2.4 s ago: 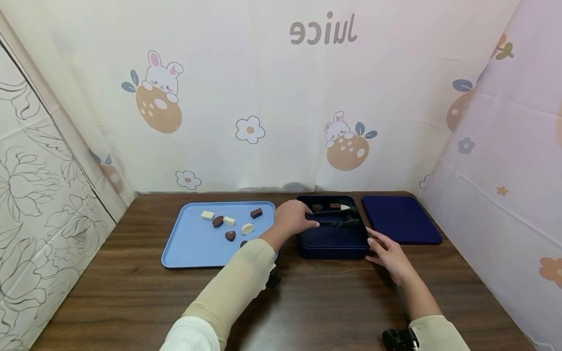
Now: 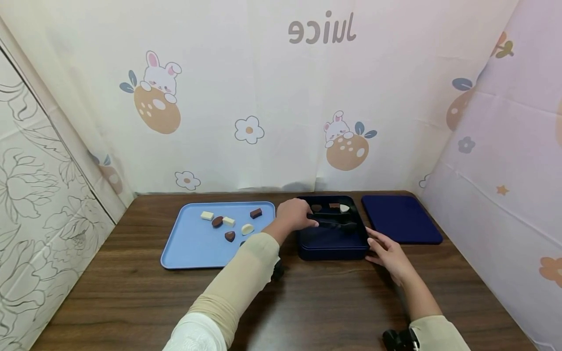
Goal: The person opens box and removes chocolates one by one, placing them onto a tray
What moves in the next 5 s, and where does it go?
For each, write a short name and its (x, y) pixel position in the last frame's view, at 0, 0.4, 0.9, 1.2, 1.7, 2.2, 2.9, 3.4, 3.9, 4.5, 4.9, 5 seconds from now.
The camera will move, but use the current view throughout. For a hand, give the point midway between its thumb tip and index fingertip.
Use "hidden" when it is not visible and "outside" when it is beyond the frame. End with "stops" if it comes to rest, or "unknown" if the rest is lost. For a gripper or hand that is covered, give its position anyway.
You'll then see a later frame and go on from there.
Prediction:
black tongs: (334, 220) (334, 222) (335, 222) (332, 220) (325, 218) (318, 217) (301, 217) (278, 219) (255, 223) (243, 229) stops
left hand: (324, 222) (326, 223) (326, 225) (324, 222) (318, 221) (310, 221) (288, 222) (264, 224) (243, 232) (230, 238) stops

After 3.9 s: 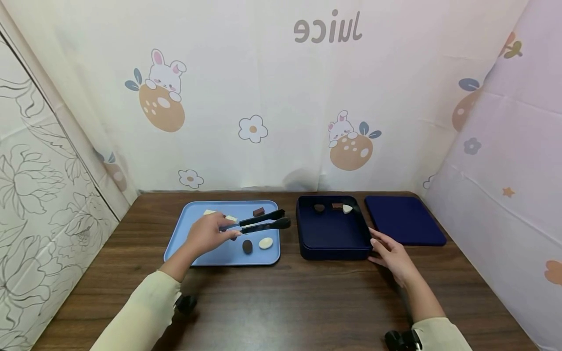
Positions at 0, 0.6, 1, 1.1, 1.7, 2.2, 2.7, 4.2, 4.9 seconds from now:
black tongs: (258, 222) (246, 228) (244, 230) (245, 232) (249, 227) (269, 228) (294, 223) (308, 209) (312, 210)
left hand: (246, 231) (233, 237) (233, 238) (233, 238) (238, 236) (261, 237) (286, 232) (301, 220) (307, 220)

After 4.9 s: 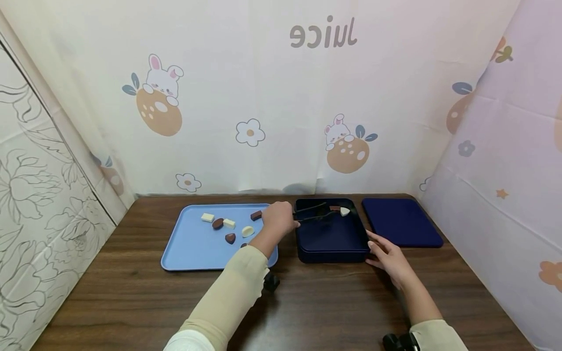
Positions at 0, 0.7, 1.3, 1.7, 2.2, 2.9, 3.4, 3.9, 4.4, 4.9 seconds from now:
black tongs: (309, 213) (309, 213) (306, 211) (310, 214) (314, 216) (321, 220) (320, 220) (318, 220) (314, 217) (303, 215)
dark heart-shaped chocolate: (319, 212) (319, 211) (318, 211) (324, 214) (330, 216) (339, 219) (338, 220) (338, 219) (336, 215) (328, 210)
left hand: (305, 223) (302, 221) (301, 220) (305, 223) (309, 223) (316, 224) (314, 224) (312, 224) (308, 223) (293, 222)

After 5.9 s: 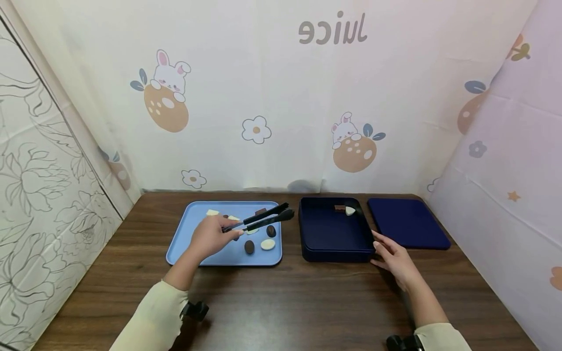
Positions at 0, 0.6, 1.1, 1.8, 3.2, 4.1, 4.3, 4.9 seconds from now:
black tongs: (261, 219) (236, 227) (213, 237) (192, 247) (217, 241) (257, 239) (265, 239) (283, 230)
dark heart-shaped chocolate: (286, 212) (262, 217) (237, 225) (215, 235) stops
left hand: (250, 230) (224, 240) (200, 250) (181, 263) (205, 255) (247, 250) (255, 249) (274, 239)

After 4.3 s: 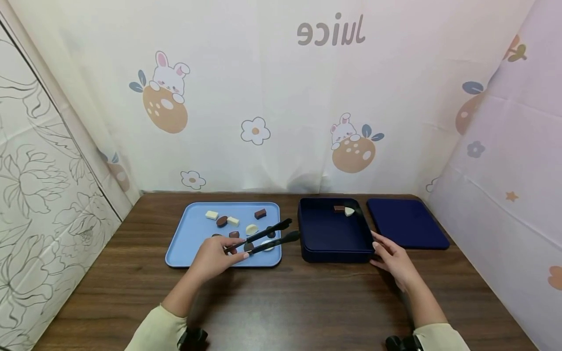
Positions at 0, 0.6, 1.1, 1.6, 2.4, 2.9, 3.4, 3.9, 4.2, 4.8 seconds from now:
black tongs: (264, 240) (282, 230) (300, 222) (316, 216) (323, 213) stops
left hand: (254, 250) (274, 240) (293, 232) (308, 226) (316, 219) stops

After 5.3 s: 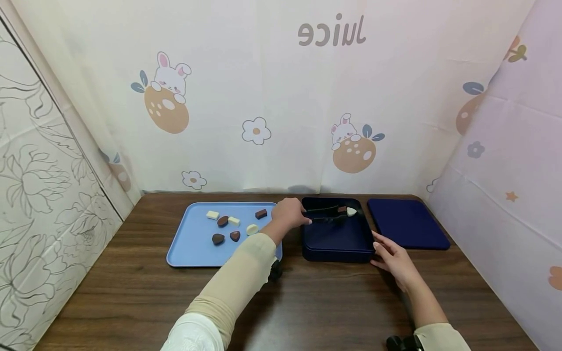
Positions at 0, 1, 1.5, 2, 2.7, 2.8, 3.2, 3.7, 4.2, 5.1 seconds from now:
black tongs: (323, 214) (326, 212) (325, 210) (324, 210) (320, 212) (318, 212) (307, 213) (287, 210) (264, 214) (237, 220)
brown rectangular chocolate: (342, 209) (341, 209) (344, 207) (344, 206) (346, 208) (346, 208) (337, 207) (315, 200) (294, 201) (260, 208)
left hand: (317, 218) (320, 216) (321, 217) (319, 216) (313, 218) (312, 219) (301, 221) (278, 218) (256, 224) (227, 234)

